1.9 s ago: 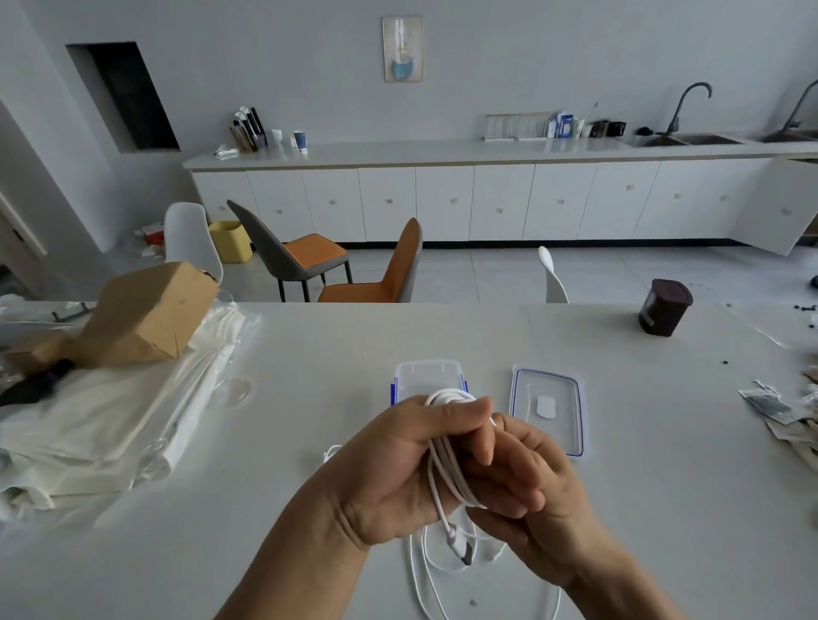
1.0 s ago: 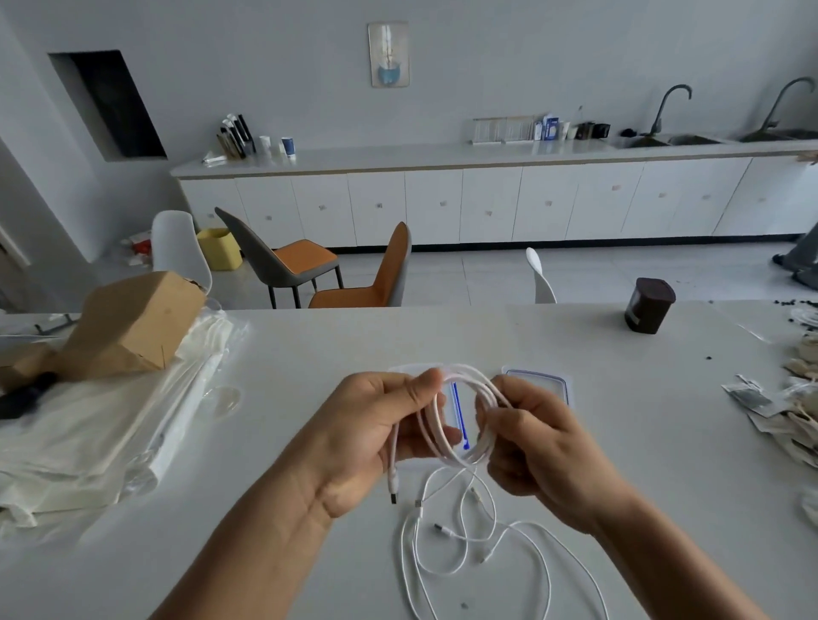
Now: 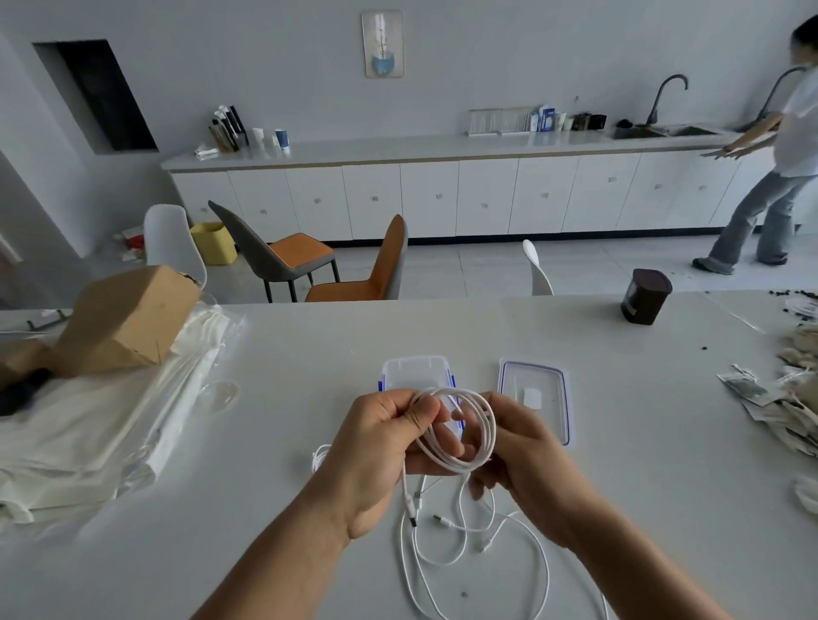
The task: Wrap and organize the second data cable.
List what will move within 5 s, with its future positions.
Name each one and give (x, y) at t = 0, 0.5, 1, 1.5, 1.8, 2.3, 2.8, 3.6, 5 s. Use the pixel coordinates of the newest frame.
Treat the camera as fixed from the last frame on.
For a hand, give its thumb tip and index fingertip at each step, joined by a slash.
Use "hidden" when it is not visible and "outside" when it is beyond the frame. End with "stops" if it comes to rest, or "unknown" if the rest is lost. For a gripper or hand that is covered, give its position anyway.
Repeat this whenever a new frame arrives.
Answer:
white data cable: (454, 431) (439, 438) (447, 443) (460, 435) (459, 427) (443, 429) (431, 422) (420, 414) (470, 458)
left hand: (431, 400)/(447, 423) (424, 401)/(419, 435) (433, 411)/(424, 434) (441, 439)/(436, 446) (450, 406)/(437, 437) (428, 399)/(428, 419) (415, 394)/(428, 412) (400, 400)/(416, 414) (473, 461)/(463, 464)
right hand: (459, 429)/(453, 433) (436, 458)/(427, 439) (440, 448)/(450, 416) (465, 436)/(466, 424) (459, 427)/(474, 429) (455, 444)/(458, 437) (465, 428)/(446, 419) (432, 483)/(427, 485) (478, 482)/(471, 452)

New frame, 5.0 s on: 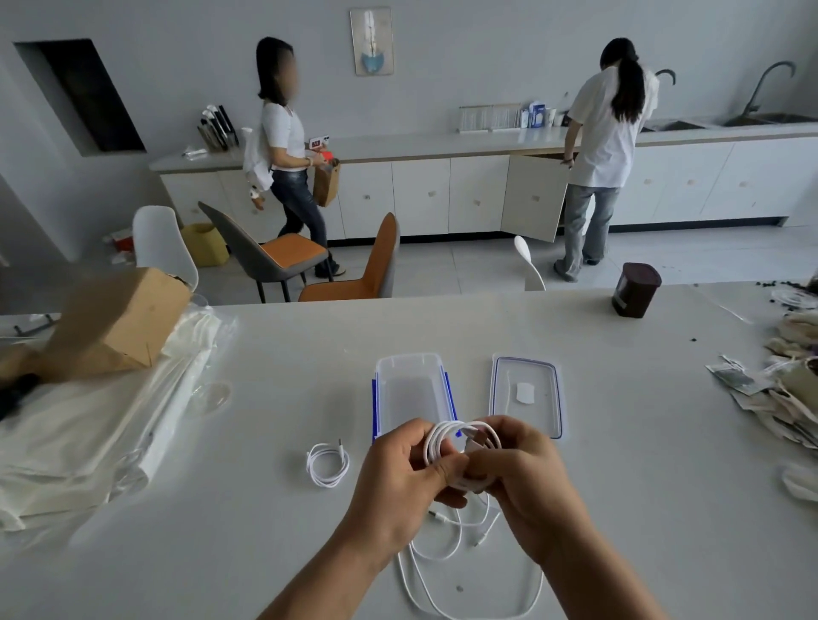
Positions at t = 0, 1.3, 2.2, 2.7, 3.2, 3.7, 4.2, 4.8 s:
white data cable: (461, 453) (467, 460) (439, 425) (429, 428) (416, 462) (347, 483) (316, 470) (306, 518)
left hand: (465, 456)/(455, 459) (452, 457)/(442, 474) (447, 451)/(439, 454) (438, 456)/(433, 453) (399, 458)/(403, 448) (336, 486)/(333, 473) (303, 471)/(302, 466) (294, 522)/(292, 515)
right hand: (469, 476)/(462, 446) (461, 454)/(470, 445) (470, 418)/(484, 404) (449, 440)/(456, 420) (432, 447)/(436, 422) (359, 471)/(359, 467) (327, 463)/(327, 460) (320, 508)/(319, 506)

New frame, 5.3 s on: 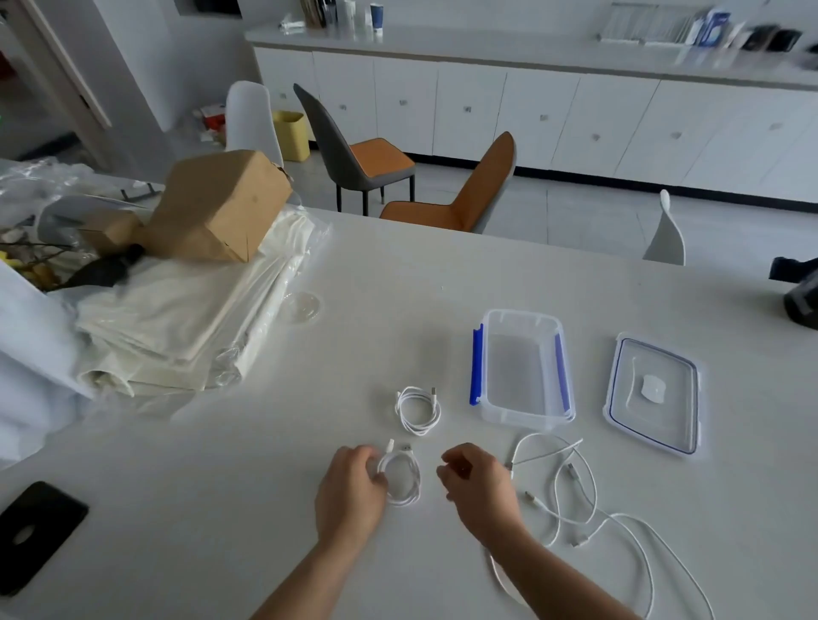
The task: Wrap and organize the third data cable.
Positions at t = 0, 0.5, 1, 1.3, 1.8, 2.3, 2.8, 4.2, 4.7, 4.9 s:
white data cable: (399, 476) (436, 518) stops
white data cable: (575, 518) (575, 518) (575, 518) (589, 540) (598, 528) (655, 474) (672, 367) (581, 413) (633, 354) (612, 355)
left hand: (378, 475)/(380, 459) (470, 489)/(469, 470) (505, 531)/(500, 527) (504, 534)/(507, 526) (626, 564)/(619, 538) (707, 509)/(665, 556) (734, 440)/(807, 441) (578, 345)/(658, 393) (667, 438)/(703, 498) (666, 444)/(714, 490)
right hand: (442, 472)/(443, 465) (603, 529)/(597, 521) outside/(558, 595) outside/(568, 610) (639, 550)/(636, 560) (717, 523)/(729, 509) (746, 401)/(730, 418) (652, 460)/(652, 417) (649, 327)/(627, 334) (632, 355)/(612, 362)

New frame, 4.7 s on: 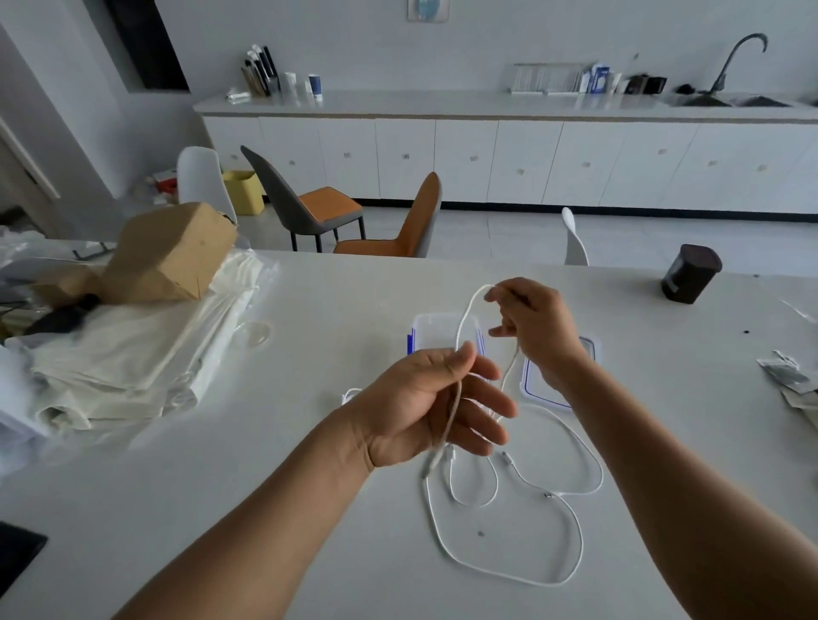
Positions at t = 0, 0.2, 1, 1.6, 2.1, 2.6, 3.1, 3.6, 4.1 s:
white data cable: (501, 320) (488, 323) (515, 345) (458, 406) (461, 387) (438, 400) (449, 393) (456, 412) (442, 395)
left hand: (472, 345)/(499, 380) (474, 350)/(495, 368) (465, 372)/(516, 415) (452, 320)/(455, 288) (445, 318)/(546, 413) (437, 327)/(477, 339) (483, 342)/(503, 367) (431, 305)/(551, 404) (431, 321)/(487, 352)
right hand: (500, 295)/(485, 301) (497, 319)/(483, 326) (527, 354)/(513, 362) (472, 430)/(469, 426) (471, 343)/(494, 344) (473, 426)/(492, 429) (463, 437)/(479, 443) (469, 383)/(477, 392) (497, 419)/(500, 424)

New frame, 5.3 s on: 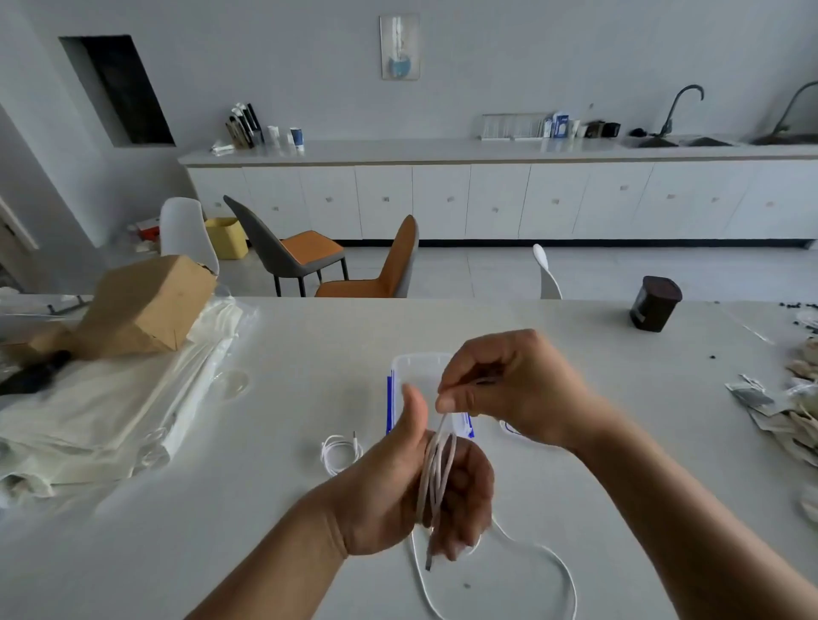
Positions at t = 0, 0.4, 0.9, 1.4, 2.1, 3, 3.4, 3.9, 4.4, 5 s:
white data cable: (437, 470) (414, 460) (428, 448) (441, 436) (442, 421) (457, 412) (455, 426) (460, 425) (464, 424) (459, 415)
left hand: (429, 387)/(489, 497) (460, 419)/(462, 455) (471, 418)/(465, 443) (478, 385)/(460, 415) (463, 377)/(444, 414) (441, 380)/(452, 392) (445, 384)/(432, 422) (445, 387)/(448, 409) (447, 388)/(454, 413) (436, 387)/(447, 404)
right hand: (434, 403)/(447, 397) (436, 413)/(431, 450) (454, 400)/(457, 438) (455, 378)/(464, 411) (459, 375)/(455, 405) (474, 385)/(468, 388) (460, 416)/(454, 436) (470, 426)/(467, 429) (487, 437)/(477, 432) (499, 401)/(475, 389)

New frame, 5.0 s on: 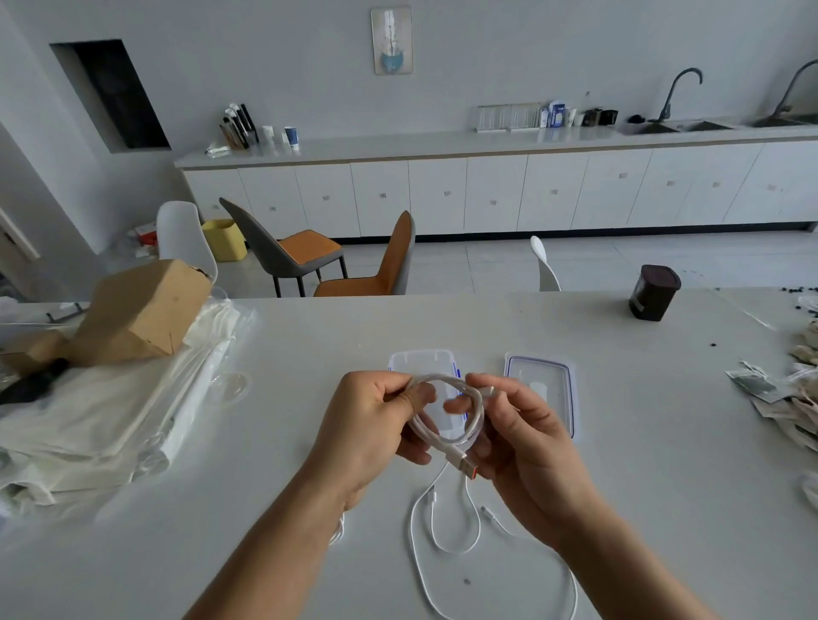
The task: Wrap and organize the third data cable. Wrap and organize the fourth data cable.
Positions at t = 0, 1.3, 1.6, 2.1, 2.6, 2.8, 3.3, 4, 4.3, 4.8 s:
white data cable: (447, 414) (431, 422) (408, 441) (387, 475) (337, 534) (312, 544) (284, 503) (273, 509) (267, 499) (272, 509)
left hand: (425, 386)/(437, 403) (422, 406)/(432, 410) (401, 427)/(411, 438) (364, 480)/(378, 485) (317, 541)/(324, 540) (294, 548)/(299, 554) (266, 508)/(271, 512) (252, 515)/(250, 514) (283, 506)/(287, 500) (410, 519)/(390, 519)
right hand: (486, 399)/(464, 386) (477, 380)/(460, 377) (427, 450)/(419, 433) (408, 476)/(405, 456) (356, 538)/(354, 521) (331, 543)/(325, 533) (301, 498)/(300, 489) (308, 493)/(299, 496) (348, 498)/(343, 490) (452, 572)/(465, 566)

